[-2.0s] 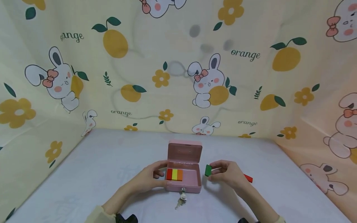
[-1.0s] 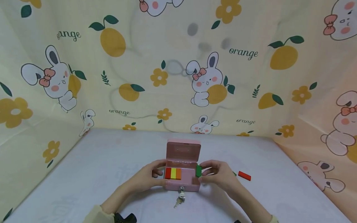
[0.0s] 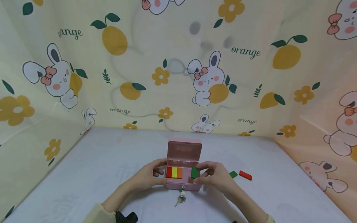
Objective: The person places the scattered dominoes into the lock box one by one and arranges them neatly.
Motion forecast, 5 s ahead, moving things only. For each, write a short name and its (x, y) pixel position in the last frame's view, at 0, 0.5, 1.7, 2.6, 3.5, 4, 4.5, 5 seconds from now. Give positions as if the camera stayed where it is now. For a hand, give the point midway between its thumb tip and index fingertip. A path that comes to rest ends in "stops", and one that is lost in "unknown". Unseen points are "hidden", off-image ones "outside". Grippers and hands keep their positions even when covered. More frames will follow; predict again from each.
green domino: (194, 173) (191, 168) (187, 169) (186, 175) stops
right hand: (198, 173) (195, 169) (190, 170) (189, 175) (188, 173) (188, 174) (188, 175) (192, 172)

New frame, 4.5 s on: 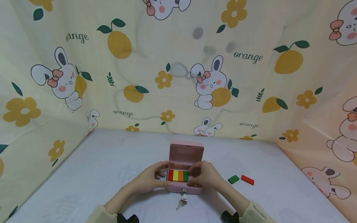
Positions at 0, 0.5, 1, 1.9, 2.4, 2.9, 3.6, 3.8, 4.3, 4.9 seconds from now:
right hand: (190, 178) (194, 176) (218, 169) (244, 177) (243, 179) (237, 179) (233, 181) (233, 181) (232, 180) (231, 177)

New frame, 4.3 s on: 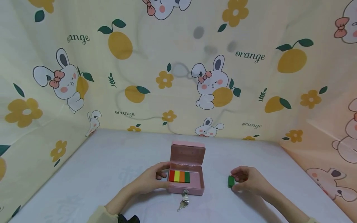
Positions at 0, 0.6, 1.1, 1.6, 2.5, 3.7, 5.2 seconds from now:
green domino: (231, 181) (229, 179) (221, 174) (215, 171) (206, 173) (199, 177) (193, 176)
right hand: (234, 181) (233, 178) (224, 173) (218, 171) (210, 173) (202, 175) (197, 175)

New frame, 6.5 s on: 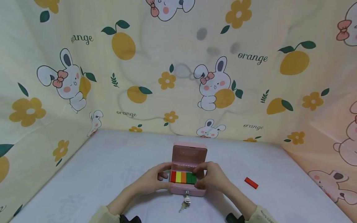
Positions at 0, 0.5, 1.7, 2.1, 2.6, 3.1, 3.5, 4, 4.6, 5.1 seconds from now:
right hand: (196, 178) (196, 178) (210, 170) (240, 165) (256, 174) (256, 178) (255, 181) stops

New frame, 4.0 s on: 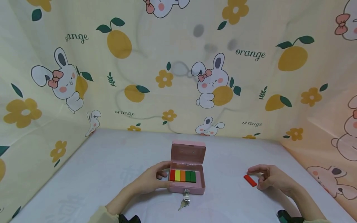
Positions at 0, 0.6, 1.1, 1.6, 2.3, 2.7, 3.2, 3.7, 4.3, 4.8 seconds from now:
red domino: (250, 180) (250, 180) (249, 181) (249, 181) (247, 179) (246, 179) (239, 175) (234, 174) (218, 170) (211, 172)
right hand: (254, 177) (253, 178) (253, 178) (252, 178) (252, 178) (250, 177) (244, 173) (238, 172) (224, 170) (215, 172)

